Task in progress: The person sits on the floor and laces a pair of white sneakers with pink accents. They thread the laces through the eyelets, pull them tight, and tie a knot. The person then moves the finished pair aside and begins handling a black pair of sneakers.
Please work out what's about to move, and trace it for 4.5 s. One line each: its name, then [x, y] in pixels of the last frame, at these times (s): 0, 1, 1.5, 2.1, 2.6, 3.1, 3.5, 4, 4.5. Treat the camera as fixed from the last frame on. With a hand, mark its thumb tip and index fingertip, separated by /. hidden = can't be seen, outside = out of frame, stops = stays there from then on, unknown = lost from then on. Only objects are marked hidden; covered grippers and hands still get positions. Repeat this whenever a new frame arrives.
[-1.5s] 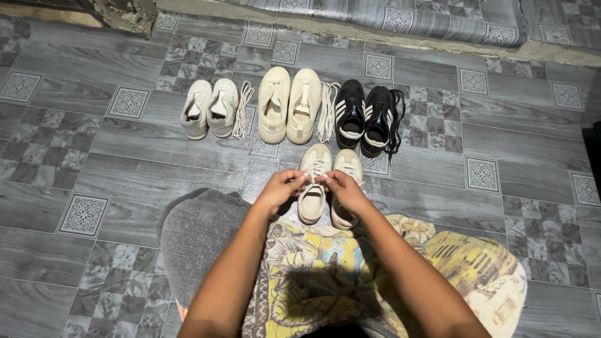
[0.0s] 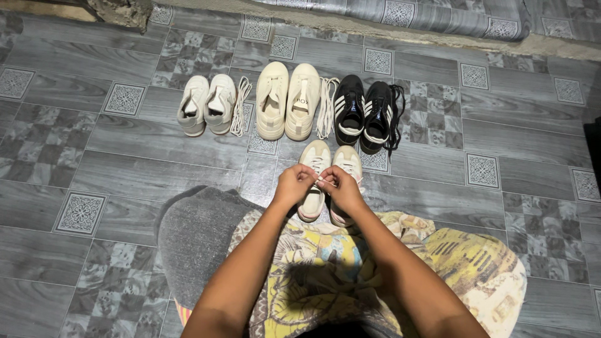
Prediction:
white sneaker with pink stripes: [313, 179] [313, 179] [313, 180] [313, 179] [315, 179] [314, 178] [315, 179] [328, 177] [384, 165]
white sneaker with pink stripes: [347, 177] [347, 177] [347, 177] [347, 177] [347, 177] [346, 183] [347, 184] [359, 182] [421, 173]
left hand: [316, 176]/[313, 173] [315, 181]/[306, 176] [315, 182]/[310, 180] [301, 182]/[298, 181] [300, 180]/[296, 178] [305, 196]/[284, 178] [308, 204]/[297, 185] [316, 207]/[307, 185] [369, 200]/[358, 176]
right hand: [318, 183]/[322, 177] [320, 177]/[325, 184] [322, 175]/[324, 183] [328, 182]/[333, 181] [330, 183]/[335, 183] [356, 196]/[373, 183] [353, 211]/[355, 213] [361, 214]/[356, 209] [419, 213]/[414, 205]

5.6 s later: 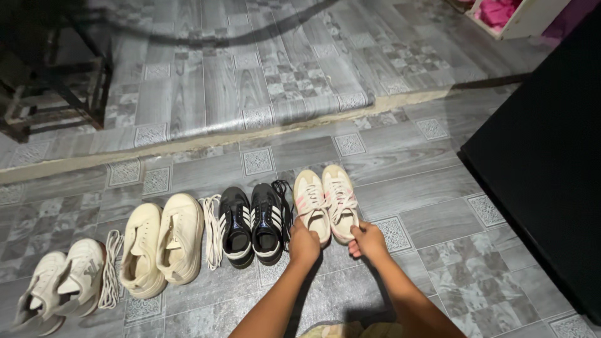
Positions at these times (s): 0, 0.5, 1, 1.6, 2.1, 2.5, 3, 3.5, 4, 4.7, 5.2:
black sneaker with white stripes: [237, 226] [237, 226] [237, 226] [237, 226] [240, 219] [238, 220] [215, 256] [211, 328] [210, 329] [203, 331] [203, 331]
black sneaker with white stripes: [267, 223] [267, 223] [267, 223] [268, 222] [271, 215] [270, 215] [256, 245] [257, 304] [255, 303] [252, 313] [252, 307]
left hand: [310, 232]/[298, 217] [310, 229]/[299, 219] [307, 229]/[301, 218] [279, 247]/[272, 231] [237, 259]/[242, 246] [239, 262]/[241, 250] [216, 322]/[218, 306] outside outside [238, 336]/[241, 308] [279, 259]/[282, 236]
right hand: [353, 227]/[352, 224] [352, 222]/[348, 227] [354, 222]/[354, 223] [314, 246]/[317, 231] [270, 244]/[286, 240] [273, 248]/[285, 236] [258, 299]/[265, 277] outside outside [280, 317]/[285, 296] [284, 276]/[284, 248]

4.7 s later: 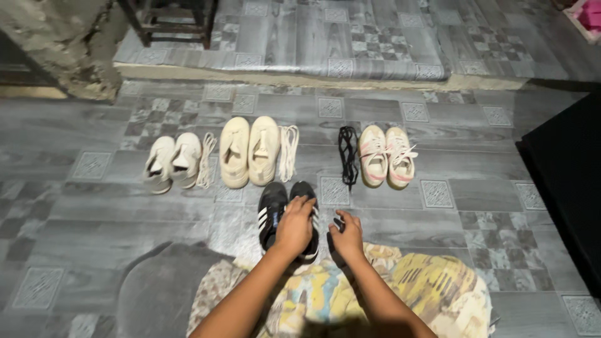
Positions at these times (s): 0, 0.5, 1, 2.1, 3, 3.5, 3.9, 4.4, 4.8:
black shoelace: [347, 155] [347, 155] [346, 158] [340, 210] [369, 173] [387, 144] [385, 135] [344, 134] [314, 144]
black shoelace: [348, 159] [348, 159] [345, 163] [338, 214] stops
left hand: [306, 220]/[312, 200] [337, 184]/[343, 167] [342, 191]/[345, 176] [332, 223]/[337, 213] [366, 192]/[369, 197] [357, 195]/[367, 201] [335, 207]/[343, 216] [297, 224]/[304, 234] [293, 215]/[301, 215]
right hand: [331, 226]/[338, 211] [337, 199]/[341, 178] [335, 203]/[341, 183] [351, 236]/[348, 231] [393, 145]/[395, 143] [450, 78]/[445, 82] [479, 43]/[463, 55] [412, 31]/[405, 39] [341, 69]/[337, 75]

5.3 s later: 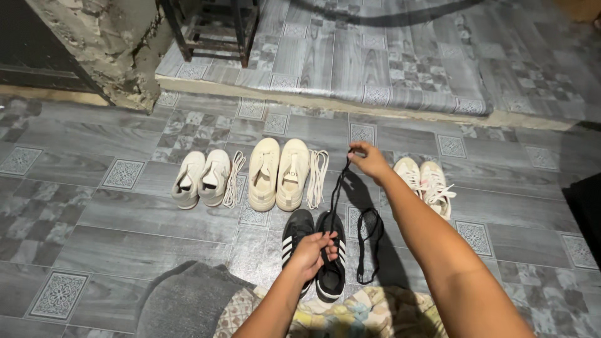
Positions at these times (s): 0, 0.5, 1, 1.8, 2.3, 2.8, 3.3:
left hand: [327, 234]/[334, 235] [326, 213]/[336, 214] [328, 206]/[337, 203] [326, 230]/[325, 223] [314, 238]/[312, 232] [315, 241]/[315, 231] [315, 236]/[318, 233]
right hand: [350, 155]/[351, 145] [355, 189]/[354, 188] [331, 234]/[329, 238] [339, 227]/[339, 227] [336, 242]/[339, 242] [338, 243]/[345, 244] [335, 244]/[343, 245]

